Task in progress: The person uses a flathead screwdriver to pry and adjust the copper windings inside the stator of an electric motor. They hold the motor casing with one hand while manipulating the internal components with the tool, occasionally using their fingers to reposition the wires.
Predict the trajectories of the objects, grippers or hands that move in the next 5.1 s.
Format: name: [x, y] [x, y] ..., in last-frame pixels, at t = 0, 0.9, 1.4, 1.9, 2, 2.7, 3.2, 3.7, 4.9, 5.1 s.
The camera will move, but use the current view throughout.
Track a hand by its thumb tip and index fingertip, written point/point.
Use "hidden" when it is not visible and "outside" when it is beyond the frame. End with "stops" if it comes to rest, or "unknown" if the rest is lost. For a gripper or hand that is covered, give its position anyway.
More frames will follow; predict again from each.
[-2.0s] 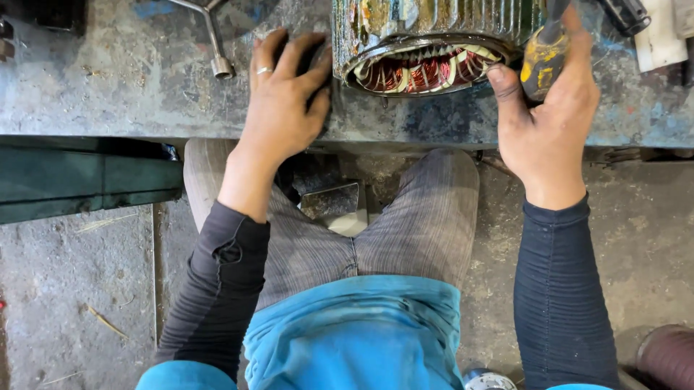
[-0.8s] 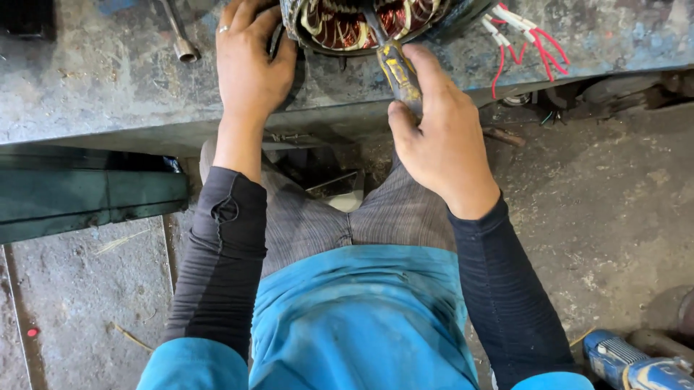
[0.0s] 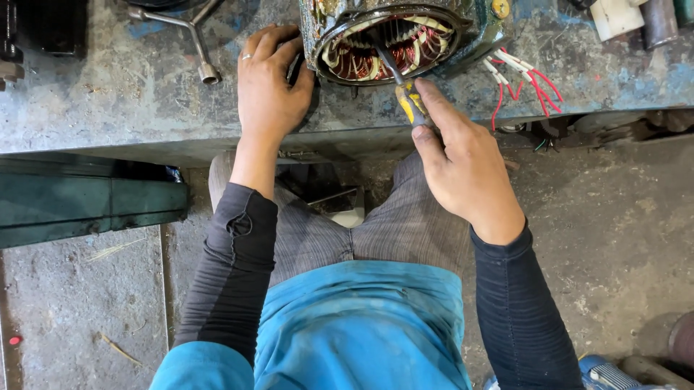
yellow and black flathead screwdriver: [408, 95] [395, 91] [399, 91] [396, 95] [391, 87] [399, 91] [398, 82] [398, 78] [407, 85] [407, 98]
right hand: [420, 129]/[418, 80] [406, 122]/[395, 78] [412, 125]/[397, 74] [408, 132]/[393, 79] [405, 119]/[392, 68] [404, 128]/[401, 74] [414, 129]/[401, 73] [411, 128]/[399, 69] [407, 139]/[395, 80] [409, 151]/[397, 92]

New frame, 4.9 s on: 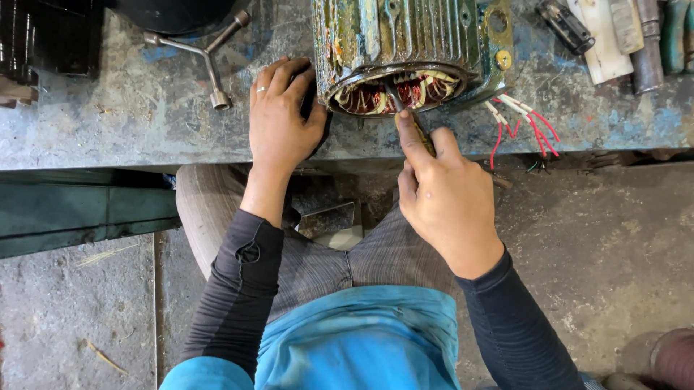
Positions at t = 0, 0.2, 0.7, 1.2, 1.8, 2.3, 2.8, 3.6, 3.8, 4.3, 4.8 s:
yellow and black flathead screwdriver: [413, 122] [412, 135] [413, 128] [414, 126] [414, 133] [416, 118] [408, 121] [399, 107] [401, 108] [396, 109] [401, 114]
right hand: [411, 172]/[402, 117] [412, 184]/[403, 129] [414, 181]/[404, 124] [412, 182]/[404, 124] [416, 185]/[404, 130] [414, 170]/[404, 114] [417, 172]/[404, 117] [413, 146]/[403, 94] [412, 147]/[404, 93] [409, 146]/[400, 92] [405, 133]/[394, 80]

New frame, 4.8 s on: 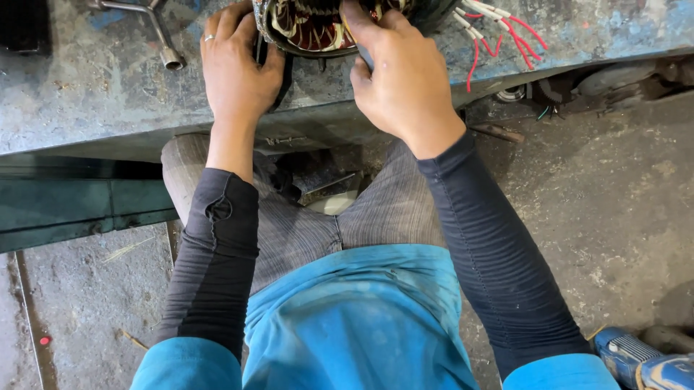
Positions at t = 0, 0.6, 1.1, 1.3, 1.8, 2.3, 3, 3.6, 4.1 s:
yellow and black flathead screwdriver: [358, 46] [355, 54] [348, 46] [339, 32] [333, 25] [336, 30] [347, 38] stops
right hand: [366, 67]/[343, 5] [358, 71]/[343, 10] [352, 55]/outside [344, 42]/[330, 11] [338, 35]/[327, 9] [345, 46]/[330, 8] [356, 71]/[342, 12] stops

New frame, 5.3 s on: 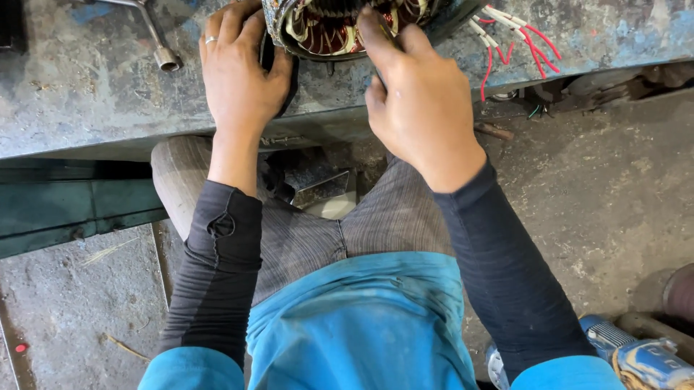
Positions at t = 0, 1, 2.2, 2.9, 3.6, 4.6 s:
yellow and black flathead screwdriver: [384, 28] hidden [388, 26] [383, 1] [377, 41] hidden
right hand: [381, 85]/[363, 17] [372, 59]/[360, 36] [377, 80]/[358, 15] [376, 63]/[351, 0] [389, 110]/[368, 36] unknown

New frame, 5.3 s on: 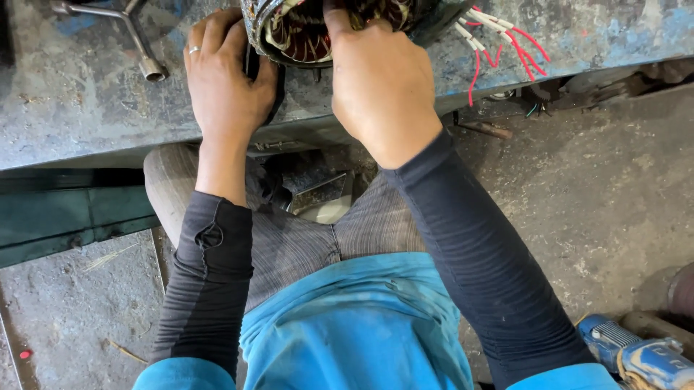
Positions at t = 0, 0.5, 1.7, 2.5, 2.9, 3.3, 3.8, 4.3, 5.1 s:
yellow and black flathead screwdriver: [356, 21] [353, 12] [366, 59] [366, 29] [374, 45] [372, 50] [376, 71] [373, 65] hidden
right hand: [360, 61]/[332, 4] [360, 62]/[333, 6] [376, 108]/[342, 40] [369, 87]/[336, 16] [375, 101]/[347, 23] [379, 109]/[346, 33] [390, 136]/[359, 61] [381, 132]/[356, 57] [363, 54]/[342, 31]

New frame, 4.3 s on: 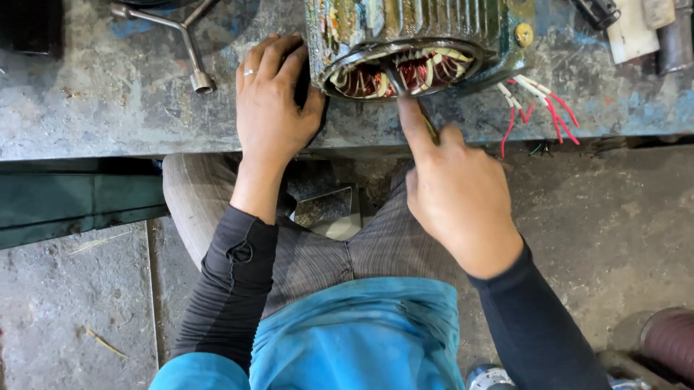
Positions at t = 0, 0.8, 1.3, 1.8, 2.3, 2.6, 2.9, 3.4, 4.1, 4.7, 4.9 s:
right hand: [416, 170]/[404, 99] [408, 95]/[392, 71] [411, 99]/[388, 72] [433, 154]/[405, 82] [432, 151]/[406, 87] [433, 153]/[407, 89] [433, 153]/[406, 89] [431, 169]/[411, 101] stops

